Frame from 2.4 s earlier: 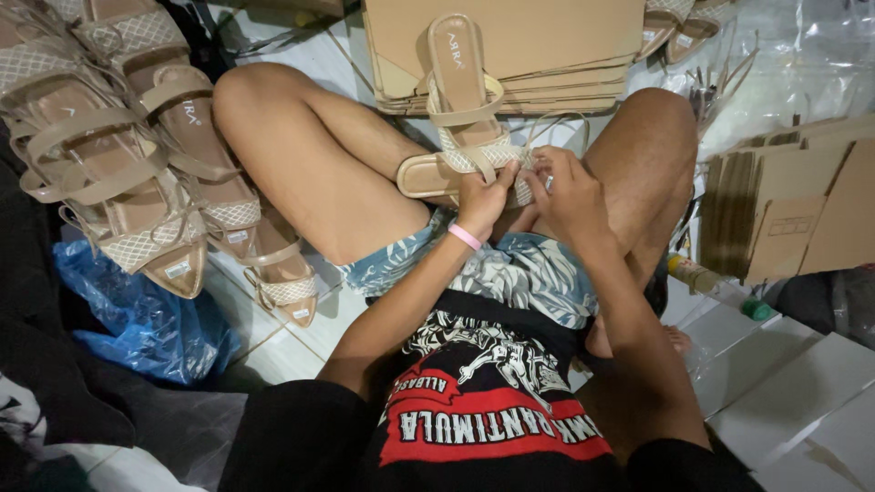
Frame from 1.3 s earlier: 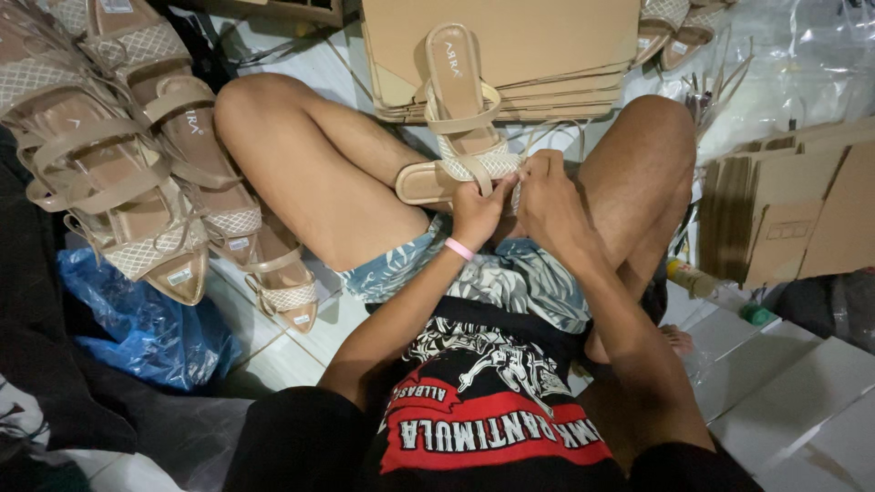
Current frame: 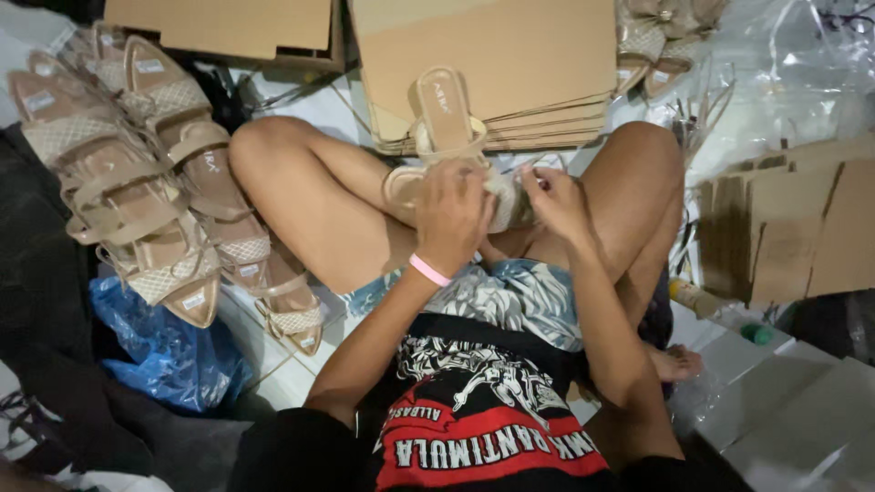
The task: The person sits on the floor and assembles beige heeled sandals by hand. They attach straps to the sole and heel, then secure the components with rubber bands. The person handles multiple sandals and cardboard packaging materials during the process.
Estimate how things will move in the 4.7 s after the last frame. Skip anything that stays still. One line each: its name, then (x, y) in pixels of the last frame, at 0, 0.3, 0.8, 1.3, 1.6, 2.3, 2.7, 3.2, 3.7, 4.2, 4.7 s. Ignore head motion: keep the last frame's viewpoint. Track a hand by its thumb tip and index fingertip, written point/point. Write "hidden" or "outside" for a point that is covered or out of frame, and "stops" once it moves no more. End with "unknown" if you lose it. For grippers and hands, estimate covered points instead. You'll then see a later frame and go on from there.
beige sandal with woven band and thin lace: (458, 195) (471, 192) (524, 124) (545, 128) (562, 134) (537, 132) (528, 159) (487, 196) (481, 201) (503, 206) (505, 206)
left hand: (492, 204)/(490, 177) (490, 190)/(510, 177) (523, 124)/(526, 104) (535, 119)/(534, 110) (553, 133)/(557, 122) (530, 124)/(530, 115) (508, 172)/(511, 157) (475, 187)/(474, 181) (485, 172)/(485, 165) (511, 199)/(512, 193) (511, 199)/(510, 191)
right hand: (525, 173)/(524, 172) (513, 157)/(505, 158) (550, 78)/(547, 76) (635, 137)/(591, 134) (614, 145)/(592, 146) (558, 119)/(543, 122) (552, 173)/(532, 180) (531, 216)/(520, 212) (537, 275)/(529, 271) (611, 176)/(602, 176) (584, 97)/(565, 91)

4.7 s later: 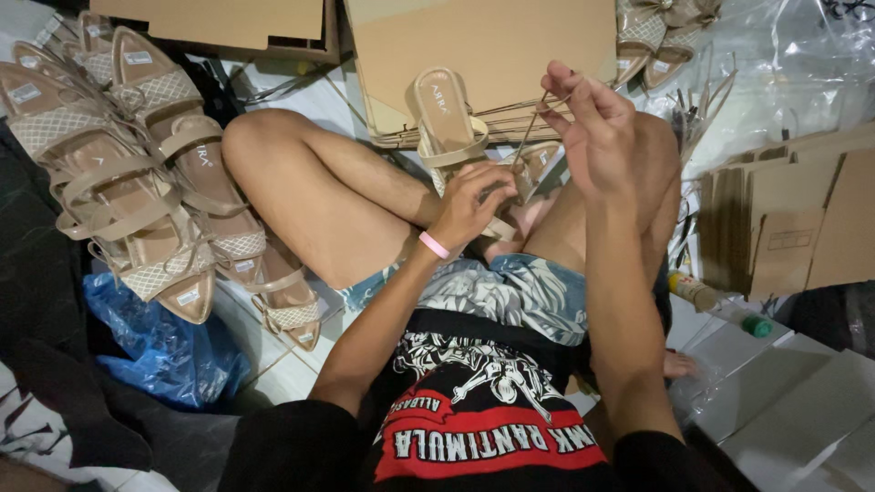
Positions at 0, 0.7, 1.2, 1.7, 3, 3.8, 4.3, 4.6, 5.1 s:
left hand: (509, 191)/(508, 183) (498, 166)/(499, 163) (501, 172)/(501, 169) (470, 180)/(471, 175) (499, 183)/(496, 175) (501, 202)/(503, 196) (506, 205)/(504, 199) (495, 180)/(493, 178) (495, 174)/(493, 174)
right hand: (583, 87)/(563, 81) (582, 184)/(573, 187) (542, 204)/(535, 204) (514, 196)/(508, 196) (509, 210)/(509, 213) (528, 163)/(532, 153) (527, 164)/(530, 154) (541, 173)/(546, 164) (489, 225)/(481, 215)

